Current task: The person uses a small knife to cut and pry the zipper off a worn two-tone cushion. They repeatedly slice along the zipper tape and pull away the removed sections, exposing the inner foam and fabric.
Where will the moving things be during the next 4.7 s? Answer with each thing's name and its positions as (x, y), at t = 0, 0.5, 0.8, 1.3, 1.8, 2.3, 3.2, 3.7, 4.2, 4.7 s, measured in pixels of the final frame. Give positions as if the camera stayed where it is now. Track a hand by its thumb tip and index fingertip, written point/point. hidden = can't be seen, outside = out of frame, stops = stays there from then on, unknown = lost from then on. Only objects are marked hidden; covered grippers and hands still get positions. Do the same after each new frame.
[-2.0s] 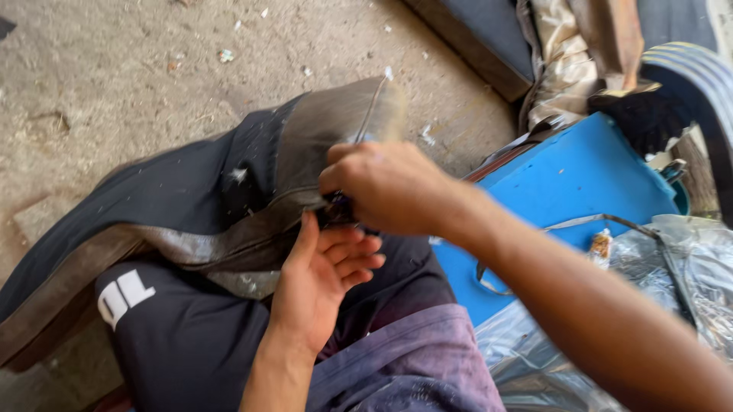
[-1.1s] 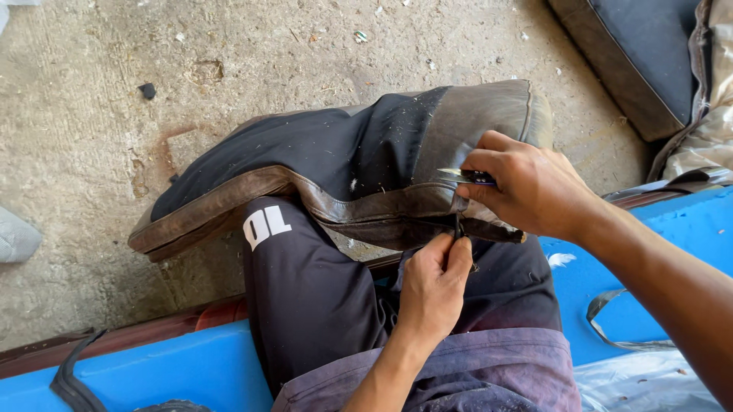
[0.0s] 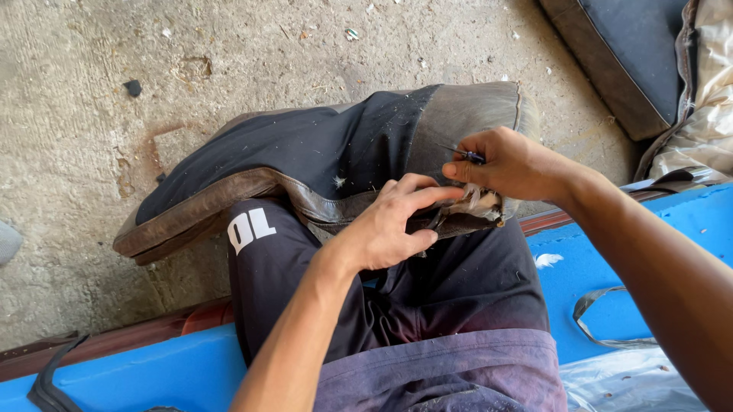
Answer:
black and brown cushion: (323, 158) (324, 157) (324, 157) (322, 157) (322, 160) (328, 159) (324, 160) (333, 162) (344, 156) (338, 155)
small black thread snips: (470, 154) (466, 180) (463, 198) (463, 202) hidden hidden hidden (519, 218) (500, 229) (535, 260)
black zipper strip: (429, 220) (445, 213) (444, 215) (444, 215) (442, 216) (441, 217) (439, 221) (446, 212) (470, 266) (471, 268)
left hand: (431, 243)/(458, 196) (439, 234)/(465, 175) (443, 235)/(466, 172) (444, 236)/(464, 172) (446, 238)/(463, 173) (435, 236)/(467, 175) (433, 238)/(466, 179) (449, 217)/(434, 229) (483, 289)/(464, 304) (486, 288)/(465, 305)
right hand: (446, 173)/(461, 178) (489, 176)/(498, 179) (459, 193)/(490, 202) (459, 191)/(494, 209) (460, 189)/(486, 196) (470, 191)/(492, 196) (466, 194)/(491, 200) (528, 229)/(517, 216) (501, 237)/(494, 221) (500, 258)/(506, 252)

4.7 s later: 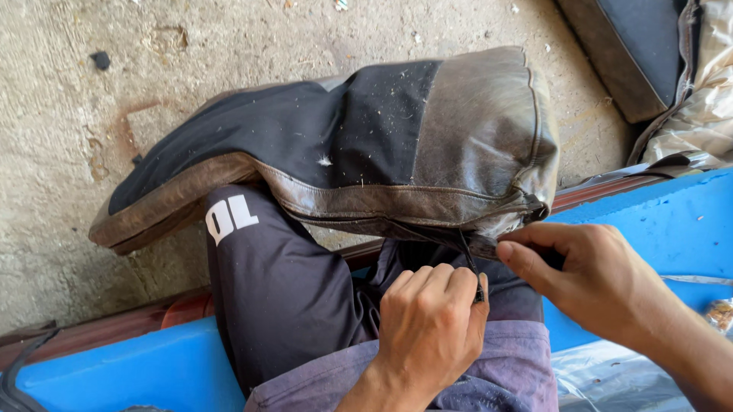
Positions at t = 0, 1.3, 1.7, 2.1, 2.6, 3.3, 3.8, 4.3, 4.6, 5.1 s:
black and brown cushion: (326, 137) (318, 143) (321, 141) (329, 141) (329, 142) (332, 145) (332, 146) (332, 145) (336, 145) (340, 146)
small black thread snips: (538, 252) (510, 247) (512, 250) (498, 255) (501, 259) (476, 267) (484, 274) (470, 280) (472, 284) (522, 304)
black zipper strip: (471, 261) (457, 273) (456, 274) (451, 282) (449, 286) (432, 279) (433, 279) (437, 279) (448, 281) (479, 284)
left hand: (487, 283)/(464, 301) (475, 300)/(452, 317) (475, 303)/(452, 323) (467, 311)/(444, 334) (463, 315)/(440, 337) (439, 300)/(415, 339) (442, 300)/(419, 340) (449, 303)/(425, 341) (462, 307)/(438, 338) (510, 316)/(489, 335)
right hand: (502, 250)/(507, 242) (466, 242)/(474, 237) (478, 249)/(482, 242) (462, 255)/(472, 247) (470, 261)/(485, 257) (476, 304)/(475, 271) (486, 315)/(485, 278) (477, 313)/(475, 270) (486, 322)/(480, 278) (517, 319)/(516, 275)

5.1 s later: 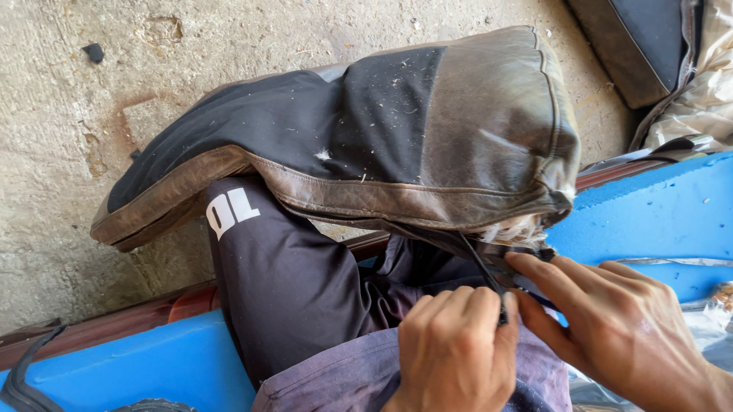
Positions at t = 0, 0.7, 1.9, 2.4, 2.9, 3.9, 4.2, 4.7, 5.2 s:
black and brown cushion: (338, 132) (328, 128) (380, 109) (363, 109) (348, 109) (356, 102) stops
small black thread snips: (527, 288) hidden hidden (587, 159) (536, 148) (540, 164) (532, 163) stops
black zipper strip: (483, 269) (472, 120) (565, 143) (550, 118) (530, 108) (529, 119) (525, 119) (520, 117) (481, 130)
left hand: (515, 300)/(494, 321) (491, 121)/(485, 147) (560, 161)/(540, 146) (548, 134)/(518, 133) (533, 125)/(506, 134) (533, 135)/(510, 145) (529, 134)/(504, 146) (526, 131)/(508, 144) (487, 130)/(485, 143)
right hand: (522, 304)/(520, 260) (564, 299)/(569, 271) (446, 374)/(445, 358) (581, 182)/(569, 141) (537, 156)/(540, 142) (539, 168)/(539, 161) (529, 167)/(531, 159) (534, 167)/(533, 159) (526, 171)/(526, 162)

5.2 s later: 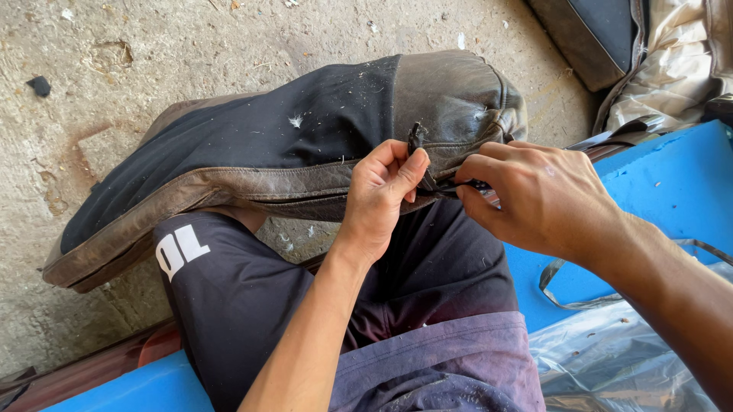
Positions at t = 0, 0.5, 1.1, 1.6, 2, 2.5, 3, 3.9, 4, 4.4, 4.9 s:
black and brown cushion: (289, 140) (286, 141) (279, 147) (283, 149) (290, 149) (275, 159) (273, 167) (278, 152) stops
small black thread snips: (470, 185) (462, 185) (466, 202) (464, 182) (463, 194) (460, 232) (481, 260) (517, 224) (518, 219) (472, 284) (451, 259)
black zipper strip: (419, 154) (423, 154) (400, 178) (449, 225) (467, 234) (426, 241) (426, 267) (460, 233) (464, 229) (469, 213) (454, 194)
left hand: (424, 155)/(426, 166) (427, 156)/(426, 168) (401, 181)/(410, 185) (464, 248)/(460, 237) (487, 248)/(485, 237) (397, 227)/(428, 251) (389, 260)/(425, 271) (441, 241)/(432, 226) (441, 235)/(434, 220) (453, 213)/(432, 214) (437, 197)/(421, 217)
right hand: (465, 194)/(467, 183) (462, 189)/(468, 182) (465, 215)/(470, 191) (430, 193)/(477, 200) (453, 200)/(468, 202) (443, 252)/(443, 257) (448, 270)/(431, 263) (484, 241)/(493, 249) (488, 235)/(491, 239) (473, 287)/(451, 244) (432, 277)/(438, 233)

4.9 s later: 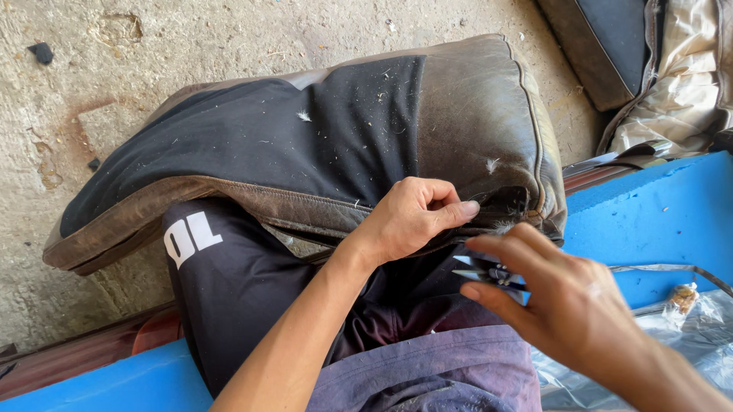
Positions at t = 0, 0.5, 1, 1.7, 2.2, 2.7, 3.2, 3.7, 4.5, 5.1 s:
black and brown cushion: (309, 147) (306, 145) (302, 147) (300, 149) (301, 147) (300, 152) (299, 163) (287, 183) (291, 184) (284, 179)
small black thread snips: (490, 272) (459, 230) (461, 240) (467, 233) (555, 241) (487, 251) (465, 230) (463, 254) (439, 248) (446, 243)
black zipper strip: (493, 206) (477, 189) (458, 182) (451, 177) (442, 245) (448, 239) (444, 268) (422, 299) stops
left hand: (477, 208)/(454, 226) (465, 203)/(456, 222) (449, 198)/(454, 208) (441, 190)/(448, 202) (466, 276)/(462, 259) (448, 248)/(451, 250) (452, 291)/(455, 290) (425, 322)/(437, 332) (429, 323)/(443, 331) (432, 323)/(446, 329)
right hand: (469, 289)/(477, 244) (453, 248)/(471, 234) (466, 278)/(452, 232) (459, 252)/(470, 218) (530, 251)/(506, 238) (482, 264)/(479, 240) (445, 241)/(463, 243) (431, 275)/(478, 277) (434, 273)/(485, 285) (440, 275)/(470, 282)

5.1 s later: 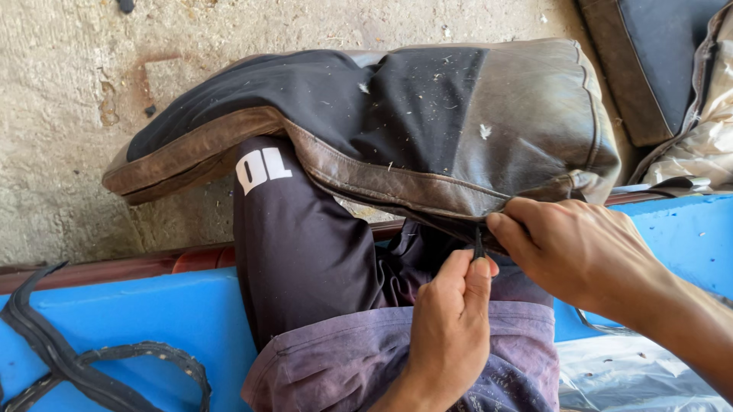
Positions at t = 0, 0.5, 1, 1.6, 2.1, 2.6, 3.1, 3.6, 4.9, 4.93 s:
black zipper strip: (478, 243) (475, 249) (470, 253) (467, 256) (473, 253) (471, 247) (472, 243) (473, 233) (478, 222) (479, 224)
left hand: (485, 258)/(491, 273) (480, 265)/(487, 278) (480, 270)/(485, 284) (475, 273)/(480, 274) (483, 271)/(485, 281) (480, 266)/(485, 274) (481, 262)/(488, 272) (484, 253)/(489, 267) (499, 245)/(500, 256) (498, 246)/(500, 257)
right hand: (494, 222)/(517, 237) (498, 229)/(518, 249) (480, 225)/(513, 247) (476, 226)/(503, 250) (473, 220)/(508, 245) (487, 234)/(494, 233) (551, 257)/(516, 211) (526, 219)/(488, 191) (526, 200)/(495, 170) (527, 201)/(496, 170)

